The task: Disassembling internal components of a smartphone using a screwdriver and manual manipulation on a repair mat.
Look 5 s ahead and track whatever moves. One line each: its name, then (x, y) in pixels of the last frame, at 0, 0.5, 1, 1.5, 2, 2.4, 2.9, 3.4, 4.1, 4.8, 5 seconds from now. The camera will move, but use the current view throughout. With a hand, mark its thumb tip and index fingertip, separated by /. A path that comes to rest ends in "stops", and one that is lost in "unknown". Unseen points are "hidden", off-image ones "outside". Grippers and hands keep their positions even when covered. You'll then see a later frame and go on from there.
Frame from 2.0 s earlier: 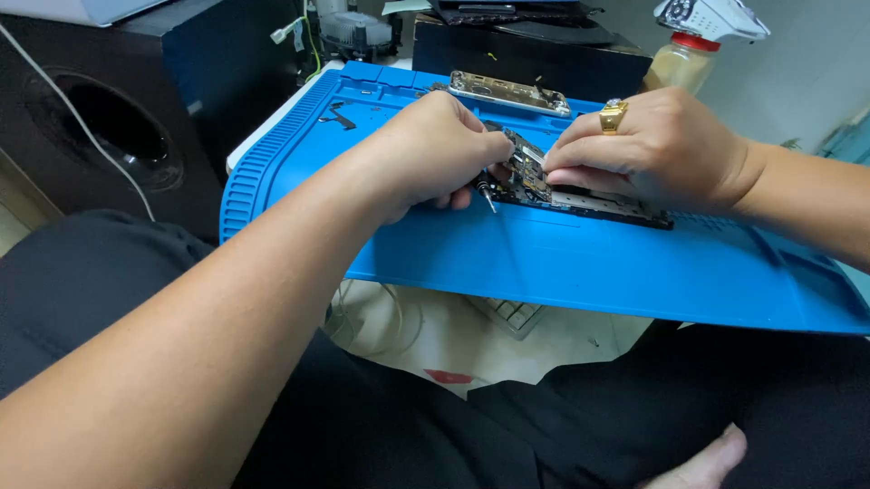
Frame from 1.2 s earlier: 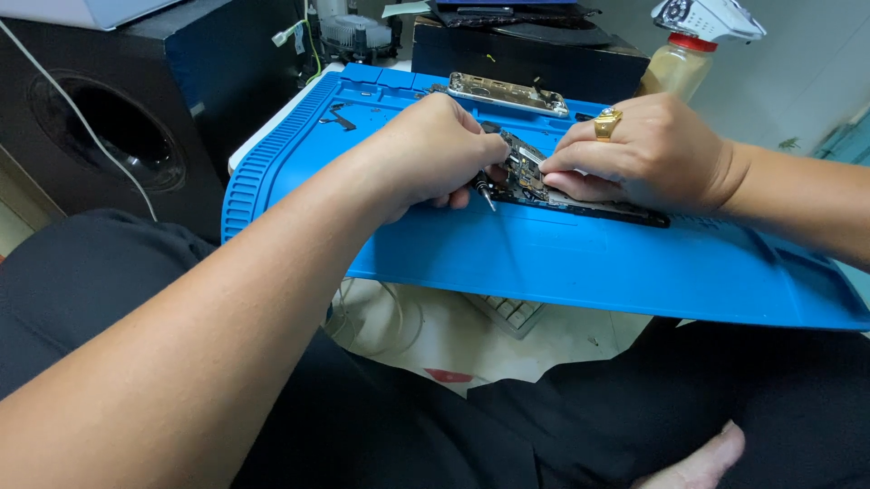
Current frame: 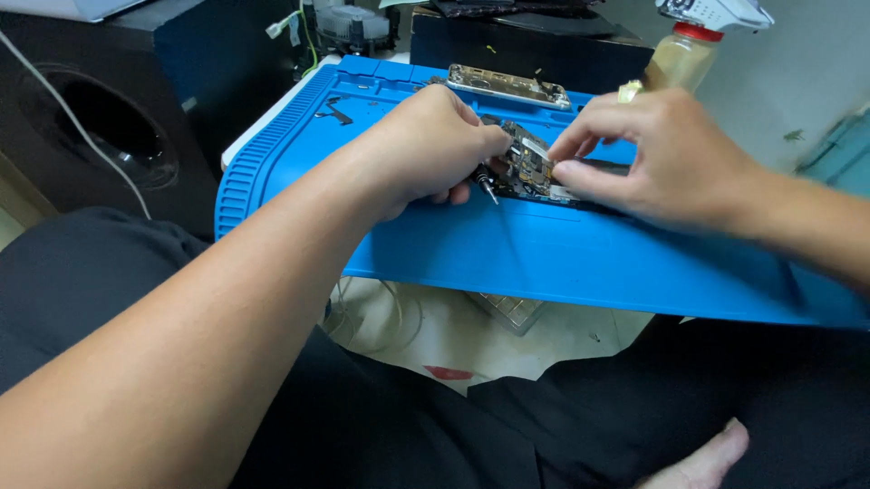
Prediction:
black precision screwdriver: (481, 177) (477, 165) (469, 148) (457, 159) (441, 133) (451, 181) (451, 170) (462, 174) (403, 76) (389, 72) (374, 57)
wide phone motherboard: (527, 160) (526, 139) (599, 90) (602, 128) stops
black phone frame with silver plate: (571, 196) (574, 184) (574, 184) (574, 184) (579, 180) (575, 161) (558, 150) (618, 153) (718, 174) stops
gold phone back housing: (508, 86) (508, 86) (508, 86) (508, 86) (508, 86) (508, 86) (508, 86) (508, 86) (508, 86) (511, 72) (551, 72)
left hand: (502, 139)/(498, 171) (492, 120)/(499, 161) (503, 48)/(524, 100) (463, 98)/(503, 121) (424, 84)/(469, 81) (515, 118)/(481, 146) (501, 108)/(480, 145) (509, 98)/(508, 122) (380, 10)/(414, 2) (357, 15)/(400, 17) outside/(369, 39)
right hand: (556, 174)/(552, 165) (570, 161)/(568, 159) (582, 127)/(593, 65) (606, 137)/(634, 68) (584, 216)/(558, 135) (590, 218)/(561, 107) (569, 222)/(531, 86) (624, 218)/(575, 93) (627, 123)/(663, 74) (545, 75)/(550, 63) (605, 85)/(600, 88)

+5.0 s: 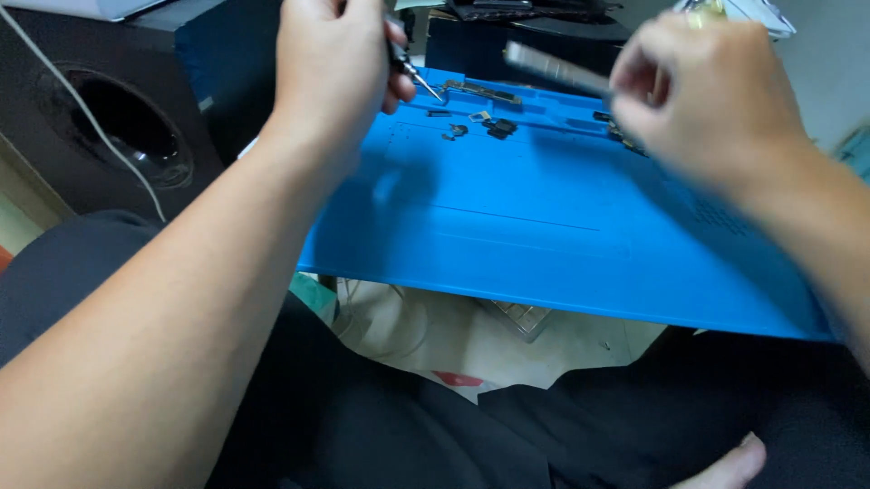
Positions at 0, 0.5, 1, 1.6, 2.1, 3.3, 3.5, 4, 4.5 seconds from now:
black precision screwdriver: (398, 57) (370, 45) (399, 91) (410, 112) (422, 123) (444, 169) (447, 169) (388, 145) (368, 105)
gold phone back housing: (578, 76) (569, 186) stops
narrow phone logic board: (483, 92) (483, 92) (474, 92) (491, 94) (491, 94) (491, 94) (490, 100) (516, 97) (518, 82)
left hand: outside/(394, 38) (358, 20)/outside (383, 30)/(399, 22) (407, 46)/(446, 44) (427, 56)/(467, 48) (461, 115)/(492, 128) (463, 117)/(494, 132) (404, 81)/(449, 59) (354, 6)/(364, 55)
right hand: (628, 90)/(623, 92) (618, 128)/(615, 137) (498, 96)/(500, 79) (620, 134)/(622, 141) (607, 184)/(605, 183) (529, 73)/(533, 66) (496, 98)/(500, 94) (556, 106)/(546, 95) (546, 92)/(551, 94)

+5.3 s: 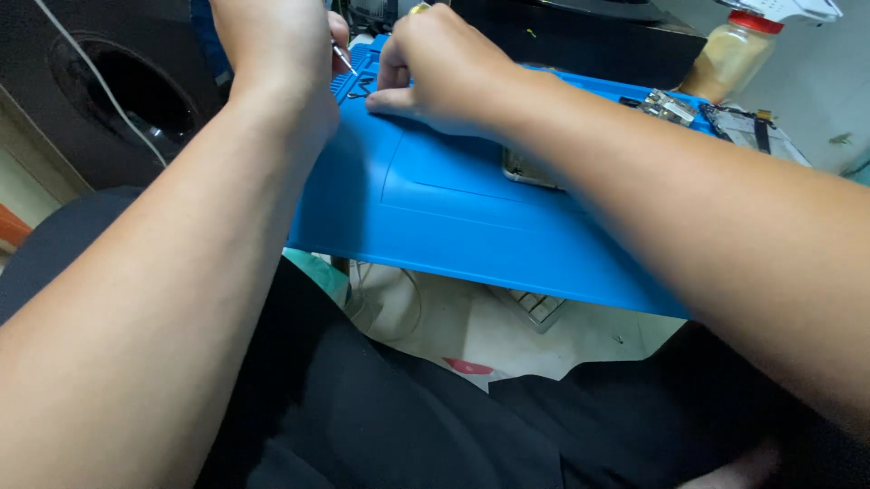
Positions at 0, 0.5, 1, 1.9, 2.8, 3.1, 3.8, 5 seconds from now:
black precision screwdriver: (336, 49) (346, 65) (349, 27) (363, 34) (450, 41) (434, 65) (432, 78) (328, 17)
gold phone back housing: (536, 170) (536, 170) (584, 169) (589, 169) (585, 174) stops
small black flex cable: (362, 88) (362, 88) (362, 88) (375, 105) (529, 166) (531, 161) (523, 155) (521, 156)
left hand: outside/(359, 48) (372, 19)/(364, 62) (371, 62)/(354, 71) (371, 87)/(343, 60) (502, 41)/(496, 60) (475, 12)/(488, 59) (467, 13)/(492, 55) (349, 33)/(350, 10)
right hand: (367, 108)/(386, 99) (416, 47)/(438, 36) (579, 182)/(591, 132) (582, 190)/(580, 143) (578, 154)/(566, 145) (554, 141)/(545, 143) (552, 140)/(557, 151) (544, 133)/(546, 147)

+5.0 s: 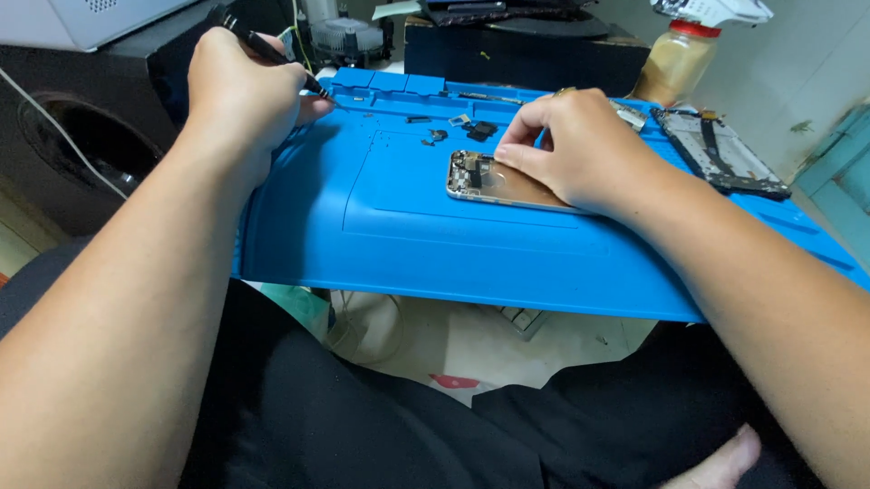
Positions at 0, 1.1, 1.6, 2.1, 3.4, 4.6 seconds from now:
black precision screwdriver: (279, 60) (295, 73) (307, 56) (413, 87) (420, 97) (441, 125)
left hand: (301, 73)/(300, 52) (307, 85)/(252, 26) (335, 67)/(272, 12) (425, 95)/(373, 45) (445, 100)/(402, 59) (442, 122)/(441, 135)
right hand: (495, 151)/(500, 163) (497, 124)/(494, 127) (477, 118)/(478, 118) (476, 132)/(482, 128) (488, 136)/(497, 142) (500, 161)/(519, 151)

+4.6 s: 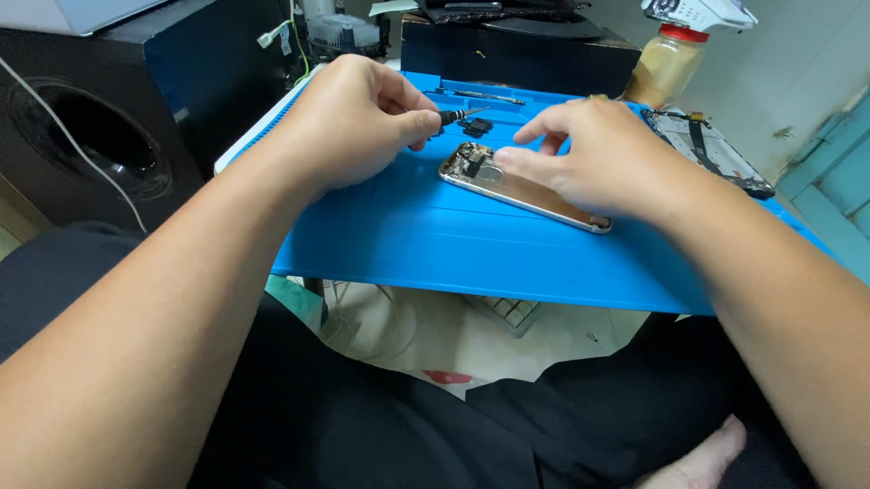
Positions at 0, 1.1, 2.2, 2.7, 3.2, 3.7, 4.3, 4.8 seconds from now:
black precision screwdriver: (438, 120) (446, 148) (460, 147) (460, 148) (465, 149) (482, 150) stops
left hand: (439, 117)/(437, 130) (441, 144)/(439, 163) (455, 143)/(450, 157) (456, 144)/(456, 157) (456, 150)/(468, 149) (460, 143)/(453, 157) (463, 135)/(457, 148) (461, 142)/(469, 144)
right hand: (495, 156)/(513, 147) (510, 145)/(512, 165) (515, 149)/(511, 162) (513, 146)/(508, 162) (504, 142)/(501, 156) (510, 142)/(505, 147) stops

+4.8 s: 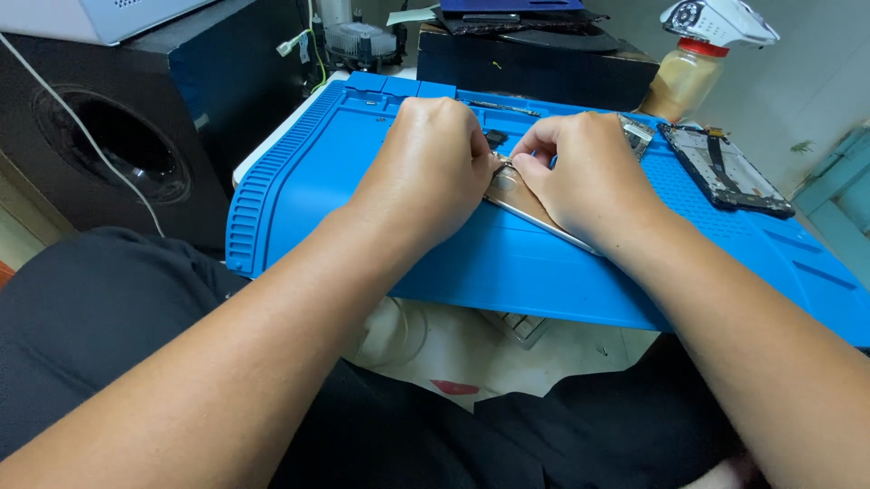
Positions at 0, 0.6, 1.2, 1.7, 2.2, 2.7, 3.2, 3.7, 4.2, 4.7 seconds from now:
black precision screwdriver: (495, 160) hidden hidden (346, 94) (355, 107) (465, 114) (480, 139) (480, 141) (485, 144) (476, 164)
left hand: (475, 155)/(483, 157) (322, 101)/(352, 100) (355, 124)/(372, 113) (349, 100)/(350, 93) (354, 108)/(353, 101) (465, 116)/(472, 108) (489, 139)/(494, 128) (486, 142)/(492, 134) (485, 143)/(489, 145) (465, 153)/(468, 168)
right hand: (523, 150)/(514, 158) (521, 156)/(515, 170) (521, 157)/(514, 170) (519, 156)/(516, 167) (512, 155)/(512, 168) (522, 144)/(512, 138) (525, 143)/(521, 142) (527, 144)/(524, 144) (522, 152)/(520, 149) (517, 167)/(516, 173)

